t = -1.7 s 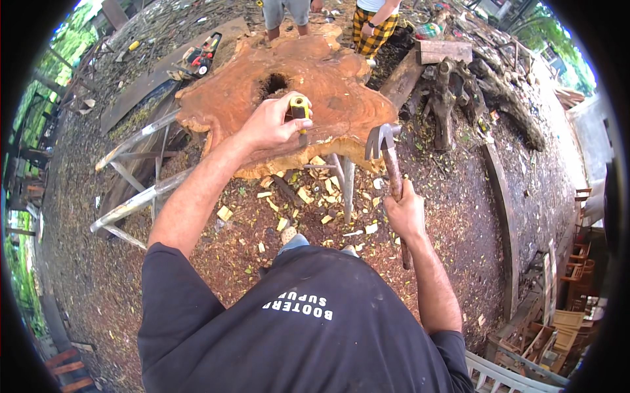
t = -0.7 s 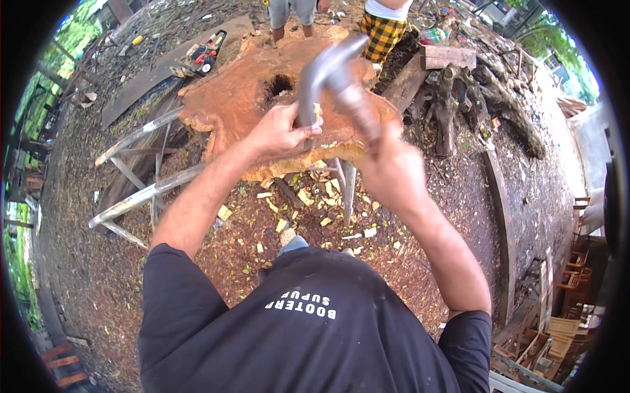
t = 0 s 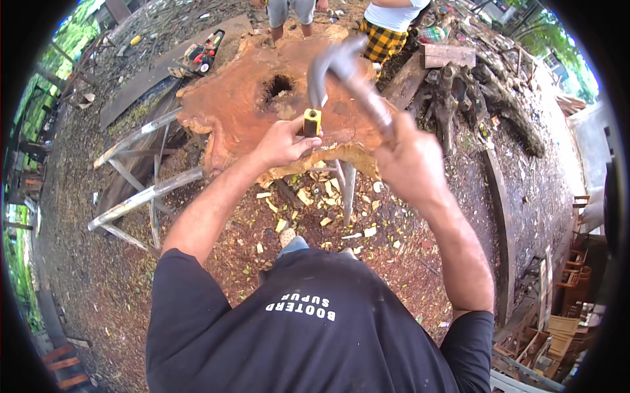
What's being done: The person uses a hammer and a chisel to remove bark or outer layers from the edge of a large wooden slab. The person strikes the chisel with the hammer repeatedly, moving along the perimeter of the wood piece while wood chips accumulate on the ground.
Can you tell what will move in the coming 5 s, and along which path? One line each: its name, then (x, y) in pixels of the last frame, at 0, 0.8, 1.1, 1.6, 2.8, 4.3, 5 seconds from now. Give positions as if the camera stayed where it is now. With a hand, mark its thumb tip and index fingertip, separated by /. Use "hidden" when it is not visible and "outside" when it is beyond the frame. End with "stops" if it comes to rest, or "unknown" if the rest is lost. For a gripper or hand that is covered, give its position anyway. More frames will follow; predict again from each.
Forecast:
claw hammer with wooden handle: (364, 95) (337, 135) (334, 132) (337, 143) (399, 182) (367, 164) (419, 234)
chisel with yellow and black handle: (311, 128) (311, 137) (311, 139) (312, 143) (301, 126) (301, 154) (354, 188)
left hand: (317, 138)/(316, 128) (319, 144)/(314, 133) (319, 146)/(316, 136) (320, 154)/(316, 141) (306, 137)/(306, 127) (308, 161)/(308, 151) (358, 195)/(364, 183)
right hand: (388, 139)/(395, 131) (362, 167)/(372, 157) (357, 165)/(369, 153) (355, 175)/(369, 166) (392, 202)/(396, 200) (373, 196)/(381, 186) (396, 247)/(402, 244)

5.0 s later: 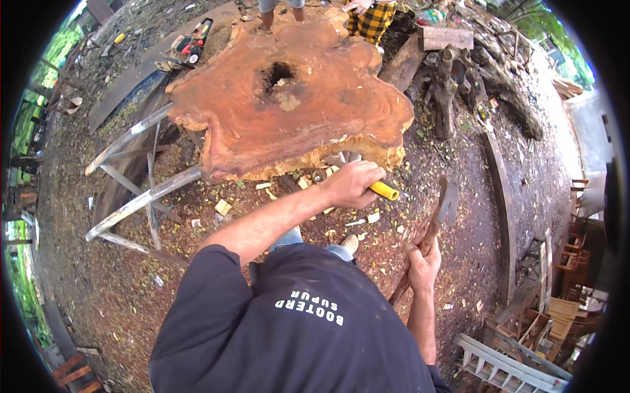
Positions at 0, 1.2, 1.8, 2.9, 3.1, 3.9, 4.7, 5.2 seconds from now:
claw hammer with wooden handle: (433, 228) (439, 228) (449, 232) (400, 192) (465, 209) (408, 227) (388, 218) (394, 211)
chisel with yellow and black handle: (366, 183) (363, 160) (364, 161) (355, 158) (355, 156) (361, 179) (354, 179) (353, 170)
left hand: (370, 190)/(377, 178) (372, 168)/(369, 155) (371, 167)/(369, 154) (374, 158)/(362, 152) (372, 156)/(361, 150) (380, 179)/(369, 173) (372, 181)/(365, 172) (368, 178)/(365, 168)
right hand: (411, 241)/(416, 238) (415, 232)/(418, 225) (406, 224)/(410, 221) (395, 211)/(398, 203) (434, 206)/(436, 201) (396, 234)/(400, 232) (380, 235)/(384, 234) (384, 229)/(388, 223)

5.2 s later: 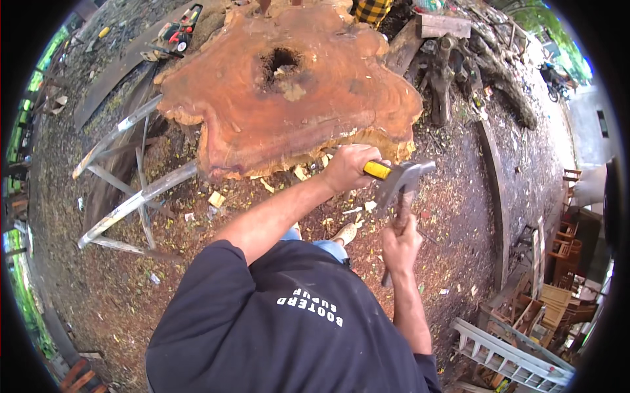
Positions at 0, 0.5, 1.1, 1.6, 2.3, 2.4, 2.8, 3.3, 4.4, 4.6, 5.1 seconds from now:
claw hammer with wooden handle: (404, 206) (420, 203) (486, 245) (458, 225) (430, 232) (431, 234) (438, 233) (440, 214) (411, 197) (407, 199) (406, 199)
chisel with yellow and black handle: (363, 165) (362, 158) (362, 156) (359, 161) (381, 171) (385, 171) (376, 162) (373, 159) (362, 151) stops
left hand: (378, 173)/(376, 163) (379, 163)/(373, 155) (380, 161)/(372, 153) (368, 166)/(367, 159) (389, 175)/(389, 164) (391, 174)/(391, 163) (385, 168)/(384, 156) (383, 165)/(380, 155) (374, 155)/(374, 151) (374, 157)/(373, 151) (371, 157)/(369, 152)
right hand: (393, 225)/(398, 219) (408, 221)/(412, 216) (451, 227)/(457, 225) (433, 215)/(436, 212) (413, 228)/(419, 224) (415, 230)/(421, 226) (424, 230)/(429, 225) (426, 212)/(430, 208) (404, 202)/(405, 197) (397, 203)/(398, 199) (397, 207)/(400, 203)

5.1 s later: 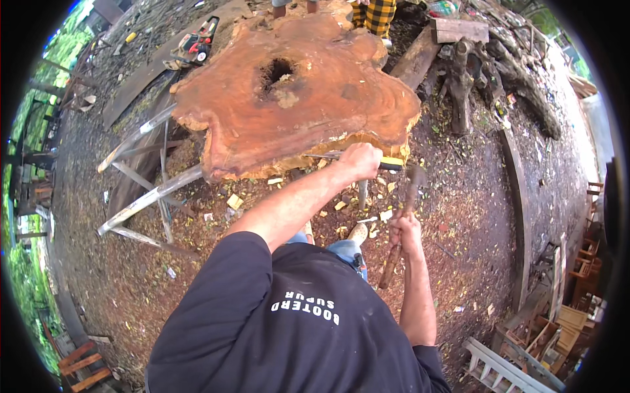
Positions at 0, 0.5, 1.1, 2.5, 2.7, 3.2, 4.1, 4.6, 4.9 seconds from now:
claw hammer with wooden handle: (408, 208) (428, 218) (398, 213) (415, 239) (422, 234) (410, 225) (407, 215) (416, 222) (403, 217)
chisel with yellow and black handle: (360, 160) (356, 161) (356, 163) (362, 175) (362, 169) (360, 168) (354, 166) stops
left hand: (372, 165)/(370, 159) (371, 166)/(368, 162) (370, 167)/(367, 162) (369, 181)/(371, 176) (370, 176)/(369, 171) (369, 175)/(367, 171) (363, 171)/(360, 170) stops
right hand: (398, 216)/(400, 212) (418, 217)/(421, 215) (392, 220)/(393, 218) (405, 240)/(407, 239) (413, 229)/(415, 229) (398, 224)/(400, 223) (398, 217)/(400, 215) (407, 216)/(409, 216) (395, 218)/(396, 216)

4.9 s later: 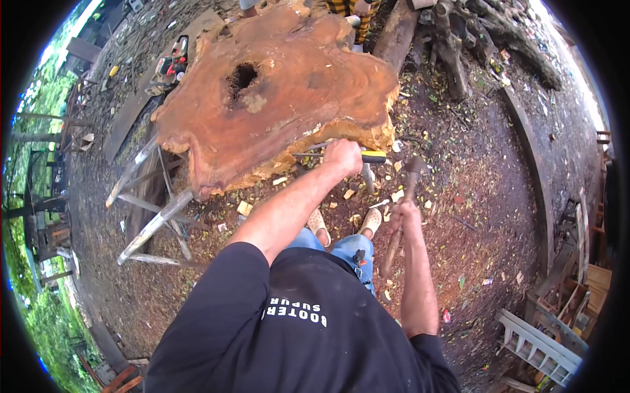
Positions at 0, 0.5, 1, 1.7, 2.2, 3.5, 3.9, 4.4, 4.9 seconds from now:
claw hammer with wooden handle: (407, 200) (415, 209) (385, 201) (387, 202) (394, 204) (409, 212) (400, 208) (419, 221) (407, 230)
chisel with yellow and black handle: (344, 155) (345, 156) (341, 157) (340, 157) (334, 160) (331, 159) (330, 159) (312, 208) (340, 178)
left hand: (353, 159)/(351, 158) (353, 161)/(350, 158) (350, 161)/(348, 158) (347, 162)/(347, 158) (343, 163)/(343, 159) (342, 162)/(342, 156) (341, 162)/(342, 156) (338, 211)/(326, 210) (350, 183)/(353, 177)
right hand: (399, 203)/(399, 201) (405, 200)/(407, 199) (385, 208)/(386, 210) (387, 206)/(388, 205) (387, 211)/(389, 207) (392, 205)/(395, 208) (380, 209)/(383, 211) (408, 223)/(411, 222) (396, 233)/(399, 231)

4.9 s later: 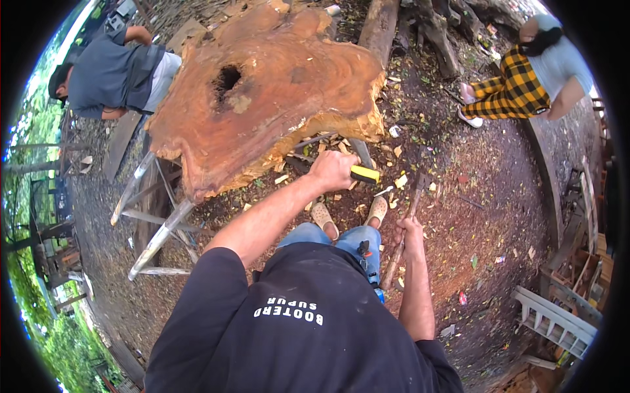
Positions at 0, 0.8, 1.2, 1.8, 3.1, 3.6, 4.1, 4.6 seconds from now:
claw hammer with wooden handle: (411, 213) (410, 206) (405, 197) (374, 199) (369, 199) (373, 203) (392, 207) (392, 208)
chisel with yellow and black handle: (337, 168) (335, 163) (331, 159) (330, 162) (322, 164) (313, 175) (331, 162) (330, 159)
left hand: (347, 172)/(349, 165) (346, 167)/(347, 163) (343, 164)/(343, 160) (340, 166)/(338, 163) (331, 166)/(329, 164) (325, 180)/(323, 175) (341, 167)/(341, 162) (340, 164)/(340, 160)
right hand: (400, 217)/(403, 215) (396, 209)/(399, 207) (392, 200)/(394, 199) (371, 204)/(373, 202) (364, 200)/(365, 198) (364, 207)/(368, 205) (382, 210)/(386, 208) (383, 208)/(386, 208)

